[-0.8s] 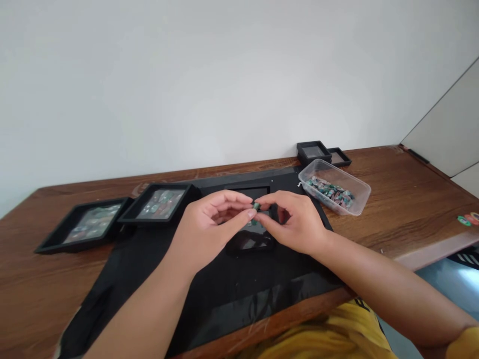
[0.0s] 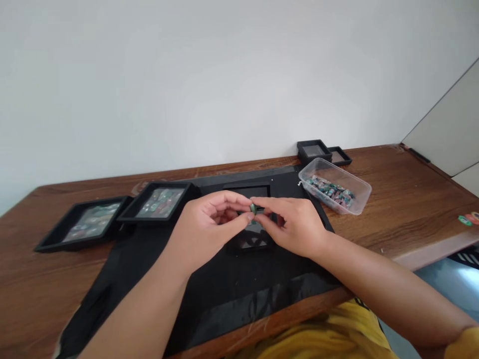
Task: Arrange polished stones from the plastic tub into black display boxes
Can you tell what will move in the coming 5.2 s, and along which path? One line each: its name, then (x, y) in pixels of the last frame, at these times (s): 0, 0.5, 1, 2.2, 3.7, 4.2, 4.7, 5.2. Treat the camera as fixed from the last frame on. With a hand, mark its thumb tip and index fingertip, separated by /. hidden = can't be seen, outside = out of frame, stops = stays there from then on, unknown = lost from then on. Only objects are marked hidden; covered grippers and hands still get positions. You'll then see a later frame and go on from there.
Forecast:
green and brown polished stone: (253, 208) (254, 208) (259, 210) (259, 218) stops
left hand: (253, 214)/(250, 208) (256, 212)/(252, 207) (250, 203)/(246, 203) (246, 222)/(247, 216) (242, 221)/(242, 219) (241, 221)/(238, 222) (240, 219)/(239, 214) (250, 222)/(251, 221)
right hand: (257, 214)/(247, 201) (256, 215)/(248, 201) (259, 218)/(256, 206) (259, 225)/(261, 217) (260, 225)/(263, 220) (263, 224)/(260, 223) (261, 226)/(259, 210) (261, 227)/(261, 216)

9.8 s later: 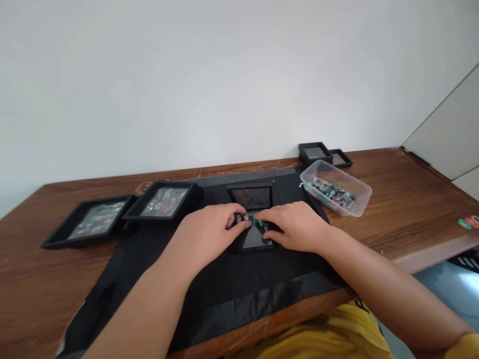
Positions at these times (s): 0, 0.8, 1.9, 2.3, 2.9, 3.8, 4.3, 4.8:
green and brown polished stone: (264, 225) (265, 225) (265, 214) (263, 209) (258, 206) (263, 212) stops
left hand: (244, 220)/(243, 218) (247, 220)/(243, 215) (252, 219)/(249, 217) (260, 222)/(253, 216) (261, 211)/(256, 230) (260, 215)/(249, 235) stops
right hand: (264, 234)/(254, 220) (261, 238)/(257, 217) (265, 219)/(256, 203) (262, 216)/(255, 185) (259, 218)/(250, 195) (268, 210)/(262, 194) stops

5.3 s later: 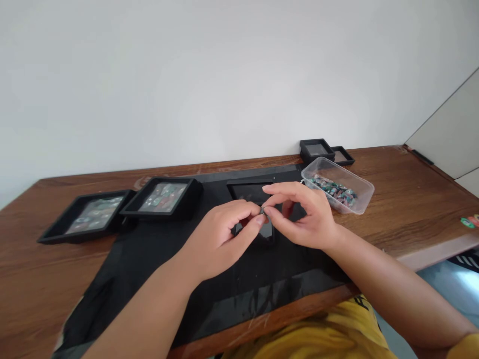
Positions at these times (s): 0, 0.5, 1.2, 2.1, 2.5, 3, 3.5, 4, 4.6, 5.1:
left hand: (261, 215)/(252, 234) (261, 213)/(253, 233) (260, 215)/(261, 223) (259, 212)/(260, 224) (256, 212)/(258, 225) (257, 216)/(260, 226) (257, 215)/(260, 226) (257, 215)/(260, 225) (241, 212)/(246, 212) (238, 221)/(240, 212)
right hand: (269, 210)/(261, 193) (270, 209)/(261, 195) (268, 202)/(271, 182) (271, 202)/(271, 183) (271, 202)/(271, 183) (271, 203)/(271, 185) (270, 204)/(271, 184) (270, 203)/(271, 185) (270, 209)/(265, 199) (275, 212)/(265, 206)

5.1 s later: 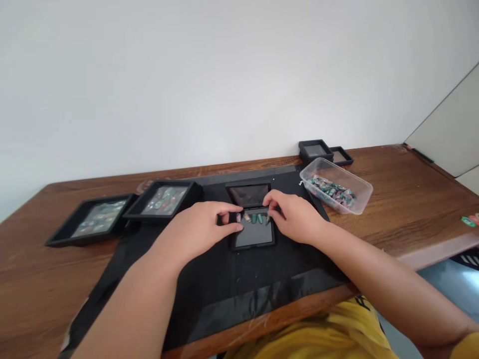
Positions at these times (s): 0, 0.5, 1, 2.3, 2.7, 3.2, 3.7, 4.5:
left hand: (238, 222)/(241, 213) (240, 222)/(240, 217) (239, 221)/(239, 217) (240, 226)/(237, 220) (240, 225)/(237, 224) stops
right hand: (275, 213)/(264, 207) (269, 218)/(260, 204) (264, 225)/(257, 204) (269, 221)/(260, 196) (269, 224)/(260, 198) (268, 226)/(259, 199) stops

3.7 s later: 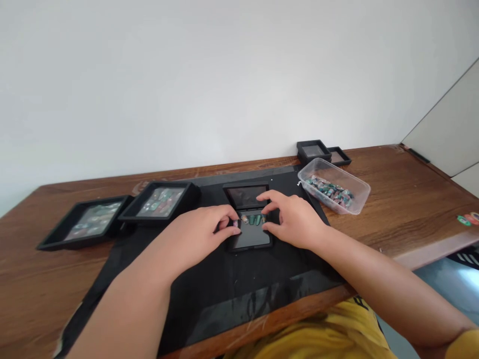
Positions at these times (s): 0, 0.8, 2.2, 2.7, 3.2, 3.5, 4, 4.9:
left hand: (237, 226)/(232, 227) (239, 225)/(232, 227) (247, 227)/(242, 231) (251, 230)/(249, 235) (253, 231)/(256, 230) (253, 230)/(258, 229) (256, 230)/(253, 238) (257, 223)/(259, 226)
right hand: (266, 227)/(256, 201) (266, 227)/(256, 202) (262, 228)/(252, 217) (268, 228)/(250, 208) (268, 226)/(253, 209) (267, 227)/(253, 207) (267, 226)/(254, 218) (275, 218)/(262, 211)

